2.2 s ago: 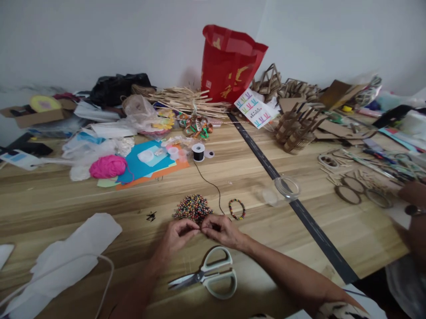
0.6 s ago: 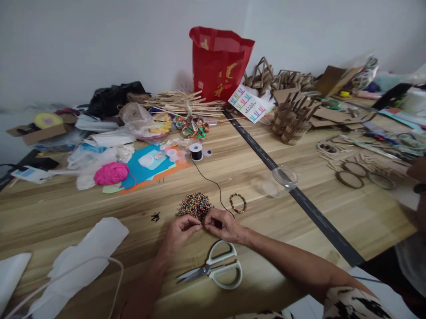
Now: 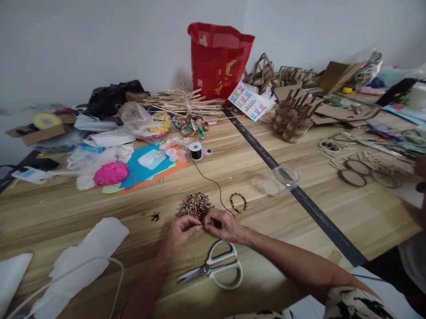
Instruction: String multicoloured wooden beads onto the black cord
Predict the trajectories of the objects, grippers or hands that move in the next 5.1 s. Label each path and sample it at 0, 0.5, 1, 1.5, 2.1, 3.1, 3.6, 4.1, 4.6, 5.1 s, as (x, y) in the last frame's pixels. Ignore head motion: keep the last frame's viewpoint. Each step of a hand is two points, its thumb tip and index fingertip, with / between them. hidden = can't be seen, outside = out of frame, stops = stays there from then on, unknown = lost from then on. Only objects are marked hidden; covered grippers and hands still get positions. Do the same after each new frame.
right hand: (207, 227)/(207, 229) (206, 227)/(206, 229) (204, 232)/(206, 231) (203, 232)/(204, 232) (209, 217)/(208, 221) (202, 230)/(204, 229) (203, 227)/(205, 229) (206, 220)/(207, 224) stops

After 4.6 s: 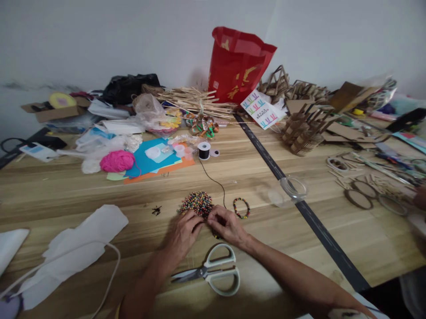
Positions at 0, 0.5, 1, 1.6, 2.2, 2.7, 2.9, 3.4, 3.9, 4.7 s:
left hand: (201, 222)/(206, 225) (197, 224)/(201, 228) (195, 225)/(200, 228) (198, 225)/(201, 228) (194, 221)/(199, 225) (188, 219)/(193, 222) (191, 218)/(195, 221) (192, 215)/(198, 214) (195, 219)/(200, 222) (196, 218)/(198, 220)

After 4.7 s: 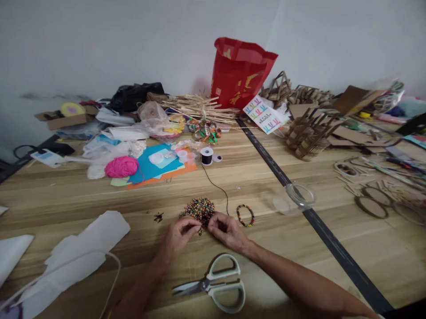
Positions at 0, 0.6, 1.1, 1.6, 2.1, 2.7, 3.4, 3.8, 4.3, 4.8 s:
left hand: (199, 226)/(201, 228) (202, 233)/(201, 231) (201, 233)/(202, 231) (203, 235)/(200, 232) stops

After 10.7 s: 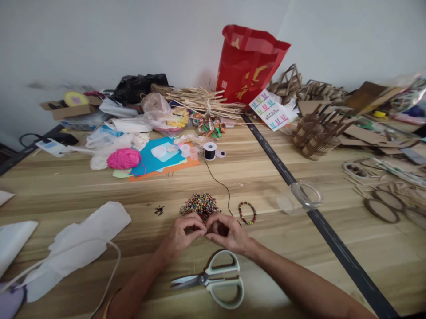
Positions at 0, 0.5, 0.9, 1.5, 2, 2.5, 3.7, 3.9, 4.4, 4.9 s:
left hand: (208, 231)/(207, 235) (207, 229)/(205, 233) (205, 229)/(204, 233) (193, 219)/(193, 223) (193, 225)/(198, 225) (192, 221)/(197, 223) (193, 219)/(195, 222) (198, 223)/(198, 225) (201, 230)/(201, 229) (202, 230)/(201, 230)
right hand: (206, 236)/(207, 230) (206, 231)/(208, 234) (207, 231)/(207, 233) (208, 227)/(209, 230) (209, 225)/(210, 228) (209, 225)/(210, 228) (208, 225)/(210, 228) (208, 227)/(211, 229) (208, 232)/(209, 234) (208, 232)/(209, 234)

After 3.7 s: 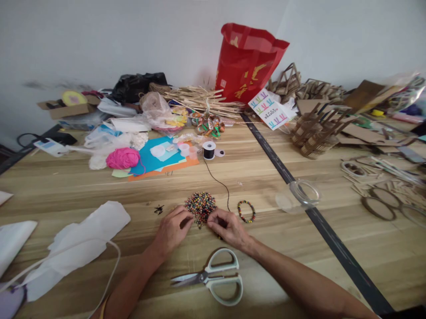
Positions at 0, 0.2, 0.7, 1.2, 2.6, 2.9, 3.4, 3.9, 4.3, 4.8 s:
small wooden bead: hidden (198, 222) (202, 227) (202, 227) (202, 228) stops
left hand: (192, 218)/(194, 221) (197, 222)/(198, 224) (201, 229)/(201, 228) (201, 229)/(200, 229) (201, 230)/(201, 230) (201, 230)/(202, 230) (202, 230)/(203, 231) stops
right hand: (207, 224)/(209, 226) (208, 225)/(210, 228) (208, 231)/(208, 233) stops

